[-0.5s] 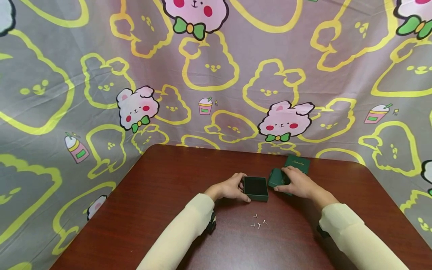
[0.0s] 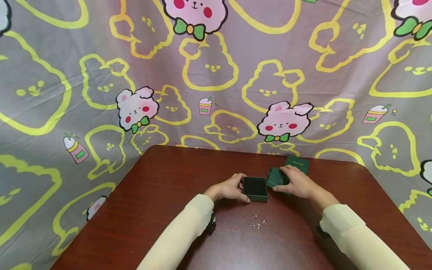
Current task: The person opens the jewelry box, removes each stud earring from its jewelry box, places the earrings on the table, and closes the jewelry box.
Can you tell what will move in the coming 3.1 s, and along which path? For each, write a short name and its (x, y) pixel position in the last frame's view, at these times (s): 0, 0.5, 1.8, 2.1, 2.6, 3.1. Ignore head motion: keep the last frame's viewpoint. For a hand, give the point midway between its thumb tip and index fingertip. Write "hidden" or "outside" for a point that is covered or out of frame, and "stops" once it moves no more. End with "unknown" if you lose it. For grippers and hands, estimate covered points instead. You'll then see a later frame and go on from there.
dark green jewelry box lid: (277, 178) (274, 176) (256, 184) stops
right hand: (276, 178) (273, 176) (252, 184) (251, 185) stops

